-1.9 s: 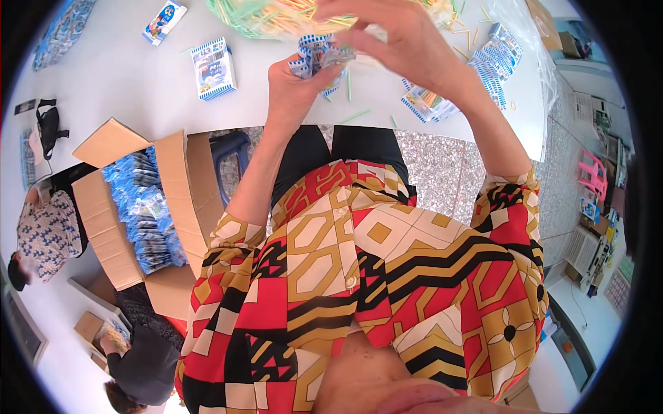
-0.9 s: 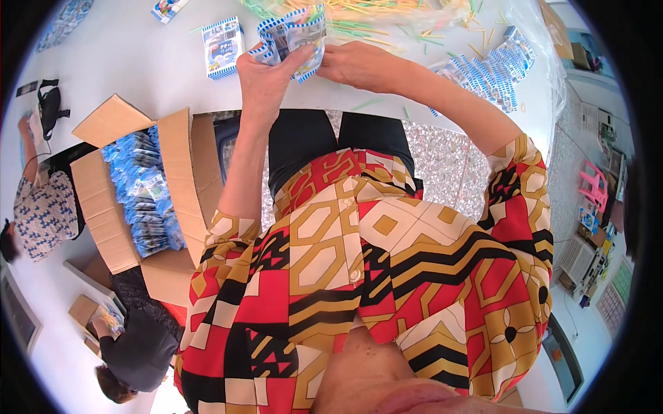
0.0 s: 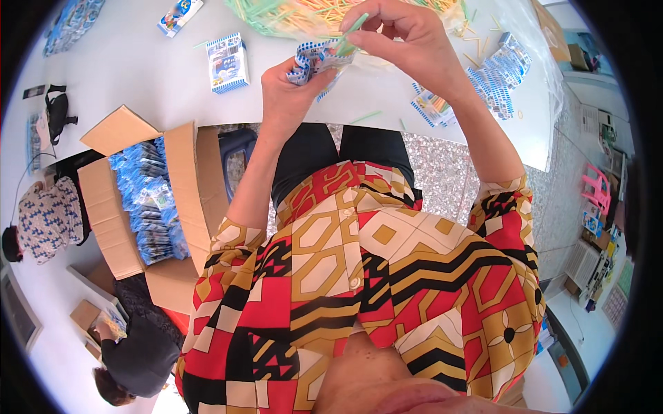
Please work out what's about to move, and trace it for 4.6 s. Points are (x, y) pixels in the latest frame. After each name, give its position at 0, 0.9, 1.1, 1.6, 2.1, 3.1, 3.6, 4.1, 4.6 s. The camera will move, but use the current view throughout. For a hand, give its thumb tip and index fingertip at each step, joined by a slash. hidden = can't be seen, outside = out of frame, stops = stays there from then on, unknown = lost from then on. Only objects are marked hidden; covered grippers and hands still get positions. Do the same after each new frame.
blue-striped clear candy packet: (331, 57) (362, 65) (386, 70) (418, 90) (434, 103) stops
blue-striped clear candy packet: hidden (320, 67) (320, 83) (337, 84) (358, 79) (350, 72) (338, 70) (343, 73) (345, 74)
left hand: (331, 73)/(329, 61) (338, 74)/(338, 63) (323, 66)/(325, 66) (331, 59)/(338, 53) (360, 75)/(360, 67) (354, 85)/(349, 72) (341, 83)/(334, 72) (343, 85)/(339, 74) (344, 88)/(339, 73)
right hand: (358, 36)/(348, 23) (395, 62)/(387, 53) (414, 71)/(408, 61) (438, 94)/(436, 91) (422, 74)/(425, 54) (385, 66)/(383, 43) (405, 11)/outside (396, 16)/(395, 2) (391, 15)/(391, 6)

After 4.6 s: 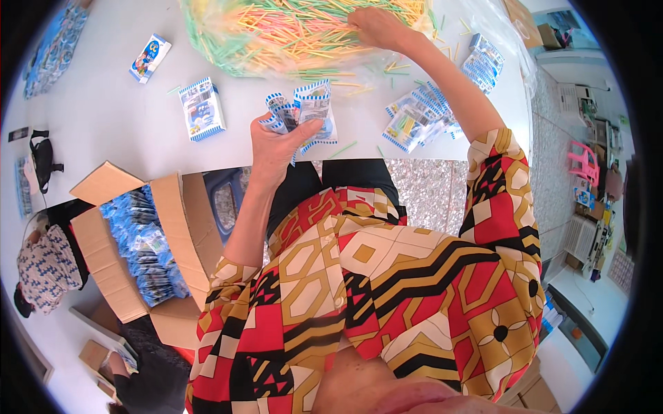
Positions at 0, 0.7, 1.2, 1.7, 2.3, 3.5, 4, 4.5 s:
blue-striped clear candy packet: (316, 110) (314, 110) (322, 106) (324, 100) (327, 92) (317, 80) (320, 79) (323, 83)
blue-striped clear candy packet: (280, 108) (277, 108) (283, 103) (292, 98) (295, 92) (280, 81) (286, 83) (289, 83)
blue-striped clear candy packet: (270, 122) (269, 124) (273, 117) (282, 112) (285, 107) (268, 95) (275, 96) (278, 97)
bunch of mostly yellow and pink candy sticks: hidden (379, 12) (375, 27) (363, 51) (335, 56) (334, 47) (317, 62) (331, 55)
left hand: (317, 125)/(311, 109) (315, 123)/(310, 110) (322, 119)/(317, 105) (325, 114)/(321, 102) (328, 106)/(322, 96) (320, 90)/(314, 74) (323, 92)/(318, 81) (325, 94)/(322, 82)
right hand: (356, 36)/(355, 26) (378, 16)/(385, 16) (365, 28)/(368, 27) (352, 55)/(355, 61) (334, 69)/(333, 65) (347, 13)/(332, 30) (322, 40)/(321, 40) (338, 5)/(314, 11)

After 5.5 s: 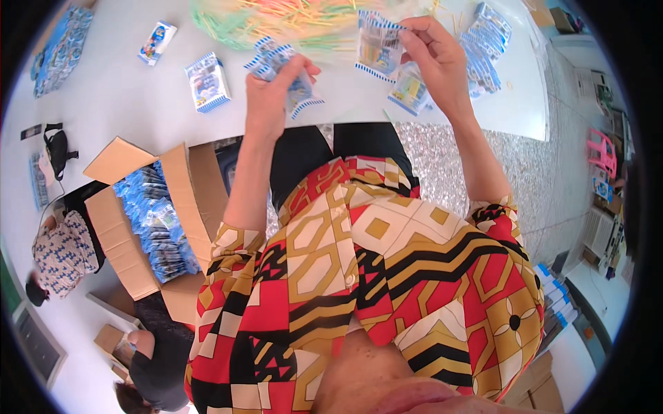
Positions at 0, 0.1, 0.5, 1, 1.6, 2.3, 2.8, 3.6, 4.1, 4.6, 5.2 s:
blue-striped clear candy packet: (379, 47) (395, 67) (415, 93) (435, 95) (428, 79) hidden hidden hidden hidden hidden hidden
blue-striped clear candy packet: (296, 89) (303, 90) (380, 82) (410, 80) (375, 79) (361, 70) (366, 87) (357, 84) (354, 78) (354, 94) (340, 69)
blue-striped clear candy packet: (264, 65) (267, 64) (369, 84) (363, 68) (355, 50) (326, 69) (333, 66) (314, 70) (315, 65) (319, 78) (301, 65)
left hand: (301, 58)/(307, 62) (302, 60)/(308, 64) (389, 97)/(382, 90) (413, 93)/(406, 67) (381, 60)/(386, 60) (362, 71)/(364, 66) (365, 79)/(362, 67) (354, 84)/(345, 79) (357, 78)/(349, 75) (353, 90)/(348, 86) (341, 74)/(331, 71)
right hand: (399, 40)/(392, 34) (409, 55)/(403, 51) (436, 91)/(434, 85) (419, 105)/(436, 83) (431, 96)/(446, 75) (387, 51)/(387, 48) (378, 71)/(373, 54) (376, 67)/(371, 49) (379, 72)/(374, 57) (370, 88)/(369, 77) (351, 45)/(347, 41)

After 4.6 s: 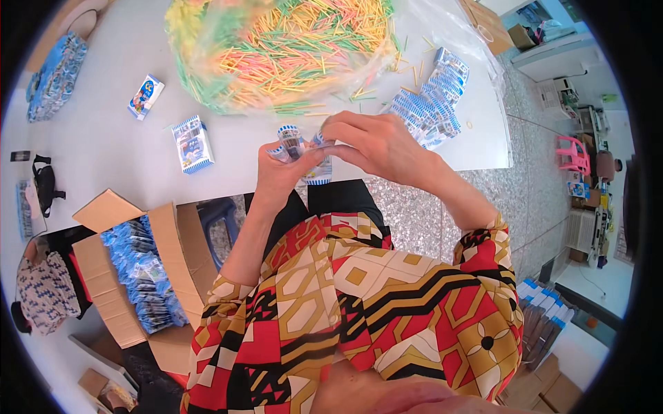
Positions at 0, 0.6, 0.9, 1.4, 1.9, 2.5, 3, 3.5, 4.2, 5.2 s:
blue-striped clear candy packet: (319, 157) (308, 136) (298, 133) (308, 137) (309, 138) (301, 138) (309, 132) (315, 132) (293, 134) (300, 132)
blue-striped clear candy packet: (289, 145) (273, 133) (261, 136) (266, 139) (270, 139) (263, 139) (272, 134) (279, 131) (255, 136) (263, 135)
bunch of green and yellow candy sticks: hidden hidden hidden hidden (352, 34) (371, 38) (350, 63) (330, 85) (292, 110) (300, 107)
left hand: (318, 154)/(314, 151) (307, 140)/(298, 137) (294, 138)/(287, 131) (303, 144)/(292, 137) (305, 145)/(292, 139) (299, 142)/(287, 133) (307, 139)/(297, 135) (313, 140)/(306, 130) (290, 138)/(280, 134) (295, 137)/(286, 133)
right hand: (333, 151)/(332, 142) (316, 115)/(313, 111) (342, 40)/(342, 36) (342, 45)/(343, 34) (351, 39)/(354, 36) (362, 39)/(372, 45) (342, 62)/(349, 61) (321, 102)/(325, 91) (327, 101)/(323, 91) (348, 61)/(342, 58)

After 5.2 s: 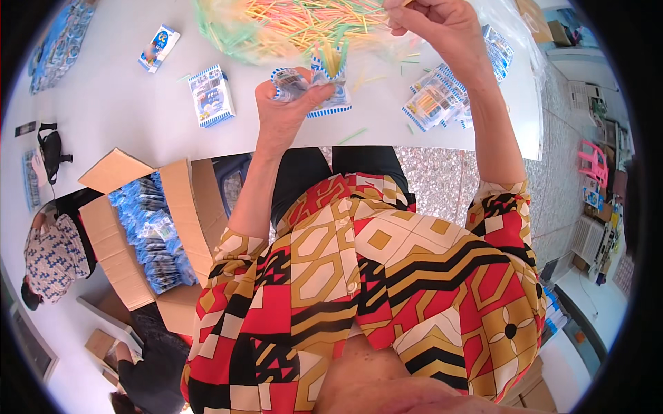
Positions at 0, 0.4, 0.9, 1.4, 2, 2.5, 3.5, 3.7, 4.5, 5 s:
blue-striped clear candy packet: (329, 85) (333, 85) (338, 84) (391, 84) (412, 116) (412, 116) (398, 134) (400, 127) (408, 118) (417, 109)
blue-striped clear candy packet: (289, 85) (293, 85) (299, 83) (290, 80) (337, 96) (346, 106) (345, 108) (346, 107) (355, 107) (357, 98)
single yellow candy stick: (399, 5) (385, 102) stops
left hand: (325, 89)/(315, 84) (331, 90)/(320, 84) (335, 93)/(324, 83) (323, 83)/(322, 81) (349, 86)/(357, 97) (361, 99)/(368, 107) (348, 108)/(356, 110) (349, 107)/(357, 108) (358, 108)/(363, 107) (354, 109)/(352, 110)
right hand: (389, 14)/(383, 9) (357, 47)/(347, 31) (365, 65)/(353, 56) (418, 79)/(411, 73) (446, 98)/(453, 87) (362, 95)/(355, 83) (381, 116)/(380, 106) (391, 108)/(382, 96) (371, 99)/(367, 85) (384, 99)/(384, 70)

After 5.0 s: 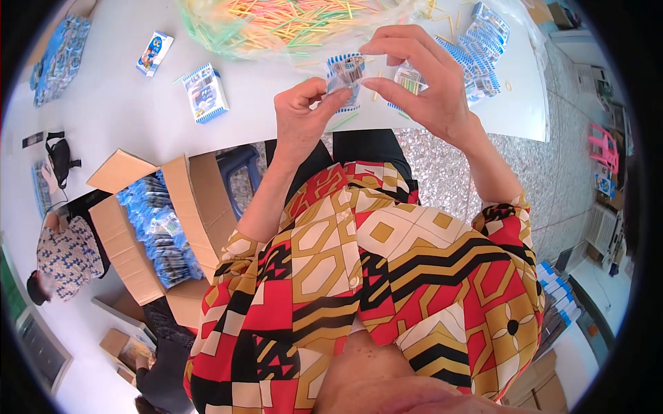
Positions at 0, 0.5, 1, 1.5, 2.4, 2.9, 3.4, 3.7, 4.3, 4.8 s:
blue-striped clear candy packet: (345, 82) (356, 83) (346, 79) (343, 93) (342, 98) (318, 83) (311, 84) (318, 84) stops
left hand: (345, 94)/(343, 95) (354, 101)/(351, 100) (344, 94)/(342, 91) (344, 104)/(339, 102) (348, 101)/(349, 96) (325, 93)/(323, 80) (318, 94)/(316, 80) (324, 95)/(324, 81) stops
right hand: (371, 81)/(367, 50) (365, 81)/(367, 67) (371, 87)/(359, 55) (357, 97)/(349, 76) (359, 100)/(363, 93) outside outside (363, 7)/outside (340, 1)/outside outside

